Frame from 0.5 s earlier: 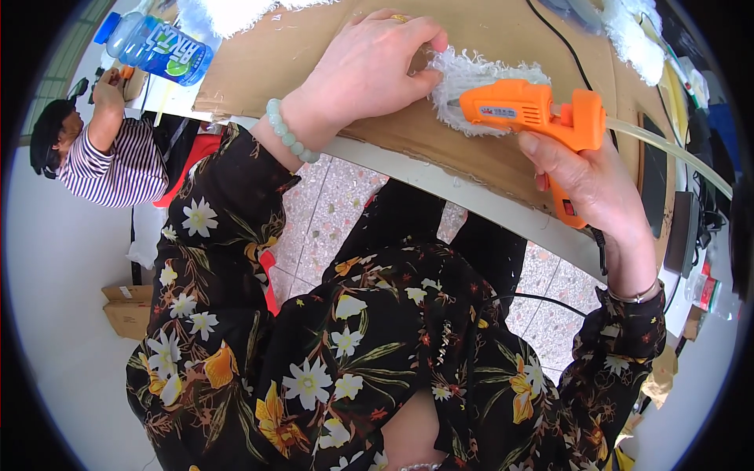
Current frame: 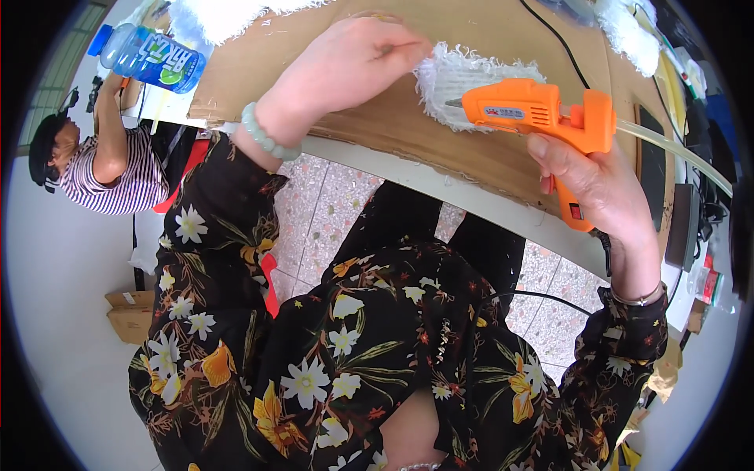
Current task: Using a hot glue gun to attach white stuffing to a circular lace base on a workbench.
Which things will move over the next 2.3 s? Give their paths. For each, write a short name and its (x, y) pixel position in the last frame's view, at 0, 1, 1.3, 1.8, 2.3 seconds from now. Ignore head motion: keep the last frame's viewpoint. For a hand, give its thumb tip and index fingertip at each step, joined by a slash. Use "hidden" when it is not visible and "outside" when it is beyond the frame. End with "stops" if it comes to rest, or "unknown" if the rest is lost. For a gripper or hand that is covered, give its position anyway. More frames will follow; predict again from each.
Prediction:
orange hot glue gun: (545, 114) (530, 104) (537, 111) stops
left hand: (414, 54)/(422, 45) (419, 148)/(429, 117) (404, 115)/(432, 98) (420, 104)/(443, 75) (422, 111)/(448, 80)
right hand: (528, 143)/(529, 129) (511, 130)/(515, 129) (519, 135)/(520, 130) (529, 135)/(523, 125) (521, 139)/(524, 128)

